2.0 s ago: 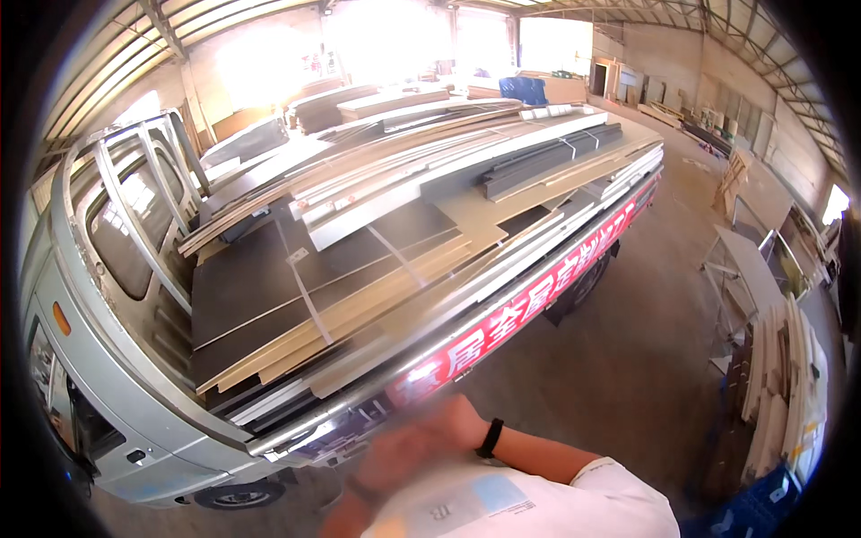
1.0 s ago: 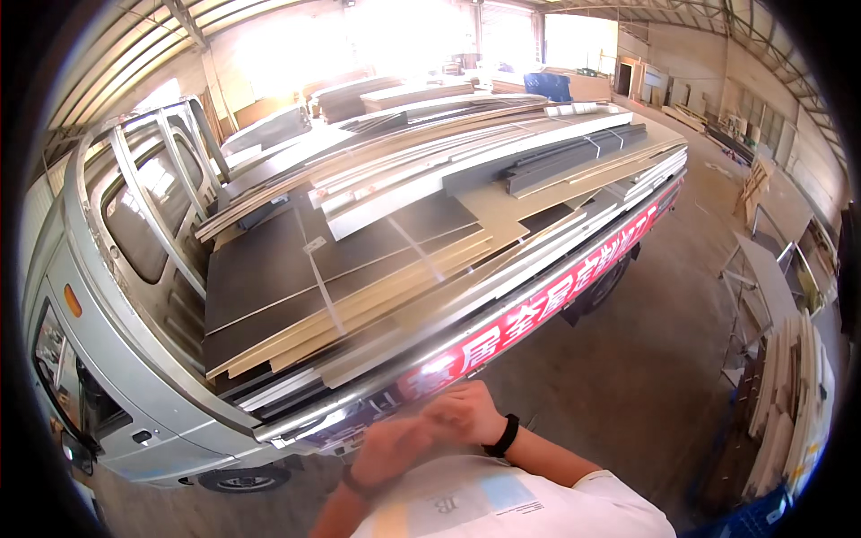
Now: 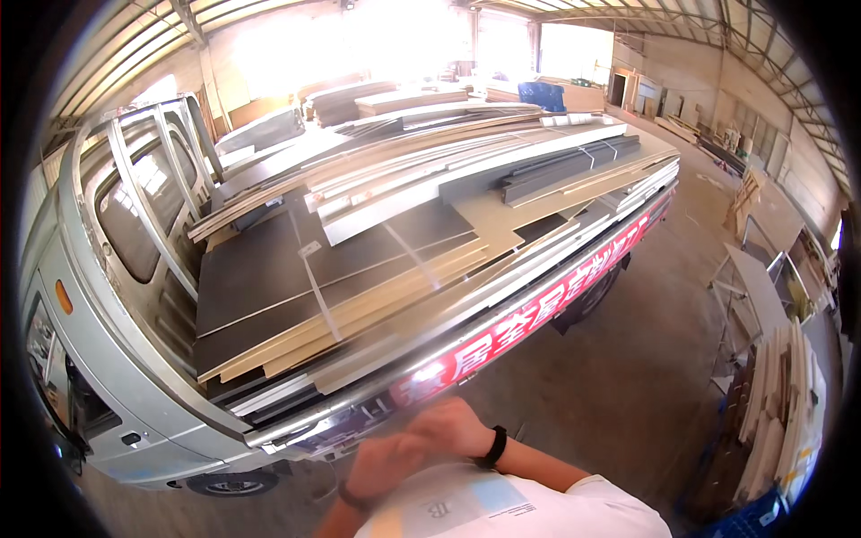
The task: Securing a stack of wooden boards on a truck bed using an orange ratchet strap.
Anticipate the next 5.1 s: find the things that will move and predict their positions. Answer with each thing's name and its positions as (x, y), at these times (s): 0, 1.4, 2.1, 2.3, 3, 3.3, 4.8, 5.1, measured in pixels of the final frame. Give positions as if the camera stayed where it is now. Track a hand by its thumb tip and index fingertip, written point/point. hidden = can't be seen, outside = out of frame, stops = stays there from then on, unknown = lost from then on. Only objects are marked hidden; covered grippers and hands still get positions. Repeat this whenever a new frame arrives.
left hand: (419, 453)/(421, 440) (406, 471)/(403, 458) (411, 472)/(411, 447) (409, 470)/(408, 455) (422, 476)/(427, 455) (416, 472)/(417, 451) (362, 524)/(352, 516) (356, 499)/(355, 490)
right hand: (407, 439)/(415, 428) (407, 462)/(400, 451) (398, 460)/(403, 444) (405, 458)/(399, 448) (407, 456)/(410, 444) (407, 452)/(407, 442) (355, 506)/(344, 502) (362, 486)/(349, 482)

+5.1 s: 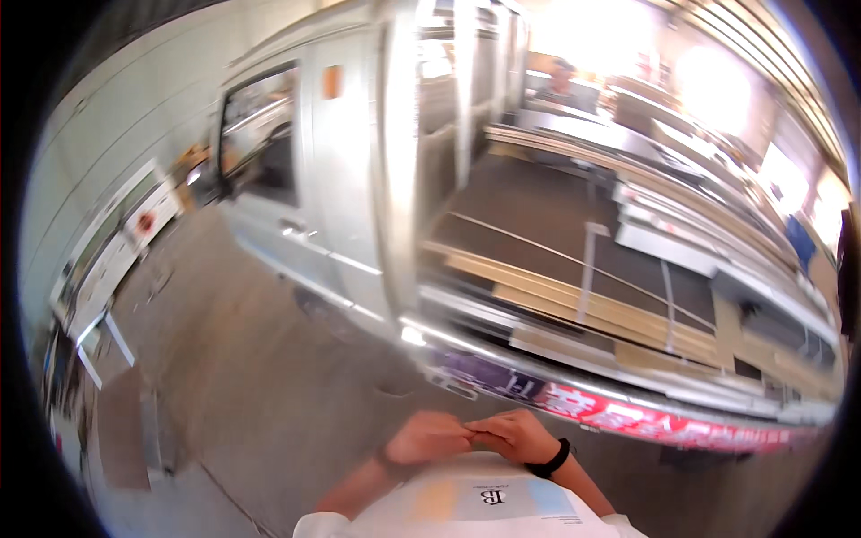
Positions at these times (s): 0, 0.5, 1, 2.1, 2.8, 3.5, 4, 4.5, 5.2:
left hand: (462, 442)/(469, 435) (519, 451)/(541, 444) (526, 451)/(529, 442) (540, 466)/(556, 454) (519, 437)/(515, 435) (490, 421)/(497, 420) (491, 431)/(498, 428) stops
right hand: (477, 437)/(472, 425) (527, 437)/(542, 435) (527, 441)/(529, 430) (538, 446)/(556, 446) (615, 435)/(608, 437) (701, 488)/(662, 479) (687, 472)/(649, 474) (643, 440)/(655, 462) (625, 439)/(614, 465)

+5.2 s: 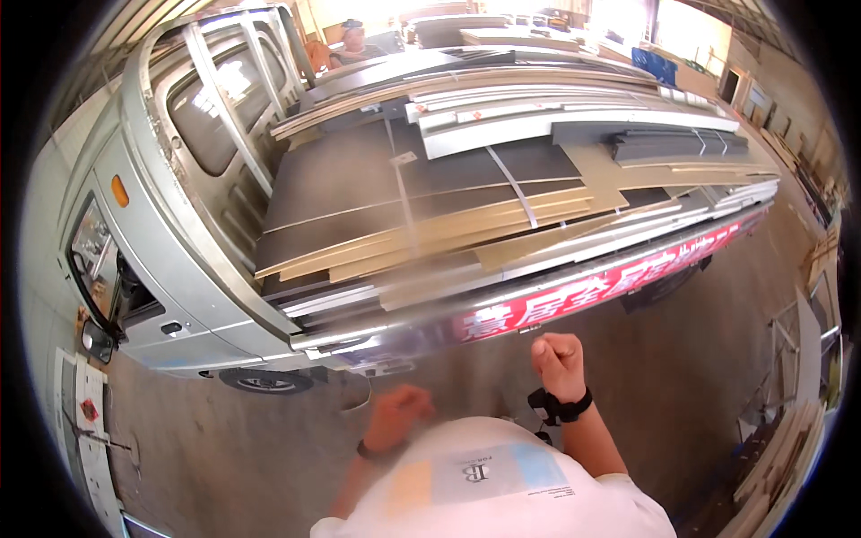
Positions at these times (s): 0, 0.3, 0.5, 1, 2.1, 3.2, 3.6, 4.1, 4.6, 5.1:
orange tie-down strap: (318, 55) (318, 55) (318, 55) (545, 189) (595, 331) (584, 380) (603, 378) (444, 135) (546, 46) (582, 114)
left hand: (423, 398)/(426, 396) (421, 394)/(423, 392) (419, 392)/(422, 389) (424, 383)/(427, 379) (448, 389)/(449, 385) (579, 323)/(597, 314) (470, 384)/(469, 371) (286, 334)/(293, 334) (410, 294)/(404, 298) (478, 307)/(477, 297)
right hand: (536, 337)/(544, 365) (517, 336)/(510, 343) (509, 337)/(506, 335) (550, 276)/(573, 237) (618, 316)/(608, 287) (580, 370)/(601, 340) (642, 383)/(641, 366) (756, 350)/(750, 344) (611, 123)/(620, 112) (580, 221)/(581, 199)

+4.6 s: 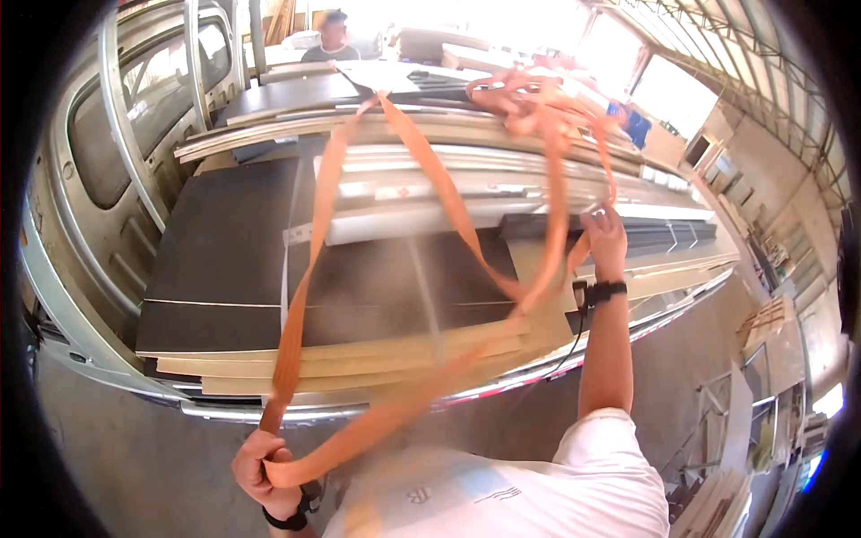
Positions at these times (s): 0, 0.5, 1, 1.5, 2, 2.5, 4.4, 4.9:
orange tie-down strap: (538, 114) (552, 223) (505, 247) (503, 284) (488, 213) (497, 298) (514, 302) (493, 291)
left hand: (283, 441)/(277, 443) (364, 449)/(364, 443) (288, 476)/(288, 469) outside (465, 469)/(486, 446) (396, 380)/(403, 359) (260, 475)/(279, 462) (305, 486)/(324, 484)
right hand: (584, 215)/(599, 202) (508, 374)/(518, 350) (400, 470)/(411, 459) (509, 297)/(509, 274) (496, 190)/(500, 171) (460, 239)/(449, 225) (414, 468)/(414, 460) (379, 453)/(379, 447)

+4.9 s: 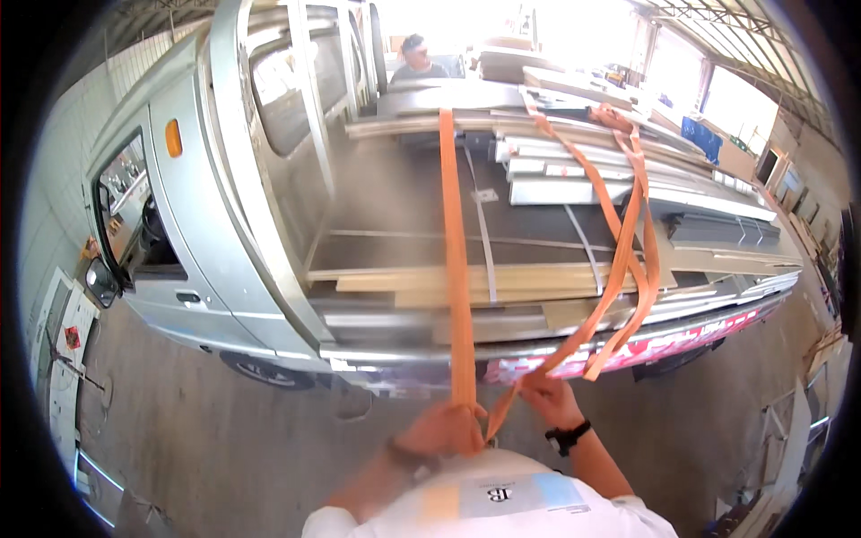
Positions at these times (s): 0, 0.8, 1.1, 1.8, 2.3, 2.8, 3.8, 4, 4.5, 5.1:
orange tie-down strap: (627, 235) (615, 266) (612, 274) (610, 266) (626, 247) (623, 258) (613, 272) (599, 267) (616, 293) (627, 269)
left hand: (466, 408)/(480, 411) (455, 439)/(460, 449) (440, 443)/(440, 459) (456, 371)/(460, 378) (455, 368)/(449, 359) (451, 371)/(450, 369) (442, 360)/(448, 342) (432, 359)/(439, 339) (446, 377)/(441, 379) (439, 361)/(442, 365)
right hand: (526, 388)/(524, 384) (453, 314)/(447, 338) (449, 321)/(445, 348) (446, 339)/(446, 345) (450, 339)/(450, 343) (450, 307)/(443, 322) (453, 298)/(445, 311) (442, 303)/(435, 313) (482, 382)/(480, 379) (457, 369)/(450, 360)

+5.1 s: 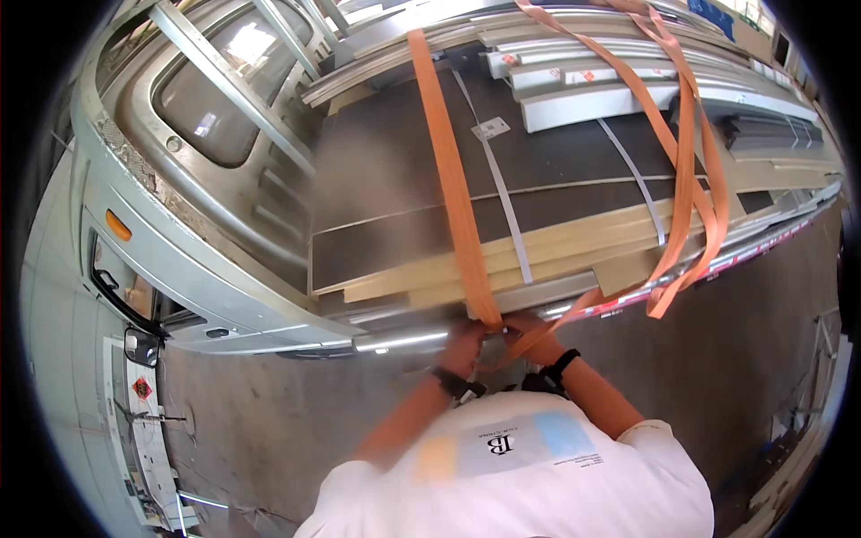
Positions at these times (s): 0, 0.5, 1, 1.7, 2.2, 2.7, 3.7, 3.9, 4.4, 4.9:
orange tie-down strap: (683, 188) (686, 165) (686, 184) (610, 300) (580, 320) (639, 244) (668, 269) (731, 239) (756, 205) (777, 96)
left hand: (486, 325)/(490, 328) (497, 329)/(497, 334) (494, 332)/(502, 318) (475, 328)/(483, 320) (497, 332)/(503, 321) (496, 321)/(505, 322) (498, 351)/(500, 332) (564, 352)/(566, 336) (705, 255)/(717, 252) outside
right hand: (506, 330)/(497, 322) (507, 322)/(507, 306) (509, 325)/(512, 317) (503, 335)/(497, 328) (504, 329)/(495, 331) (495, 316)/(484, 313) (676, 374)/(642, 358) (747, 377)/(734, 362) (793, 337)/(786, 330) (809, 280)/(804, 285)

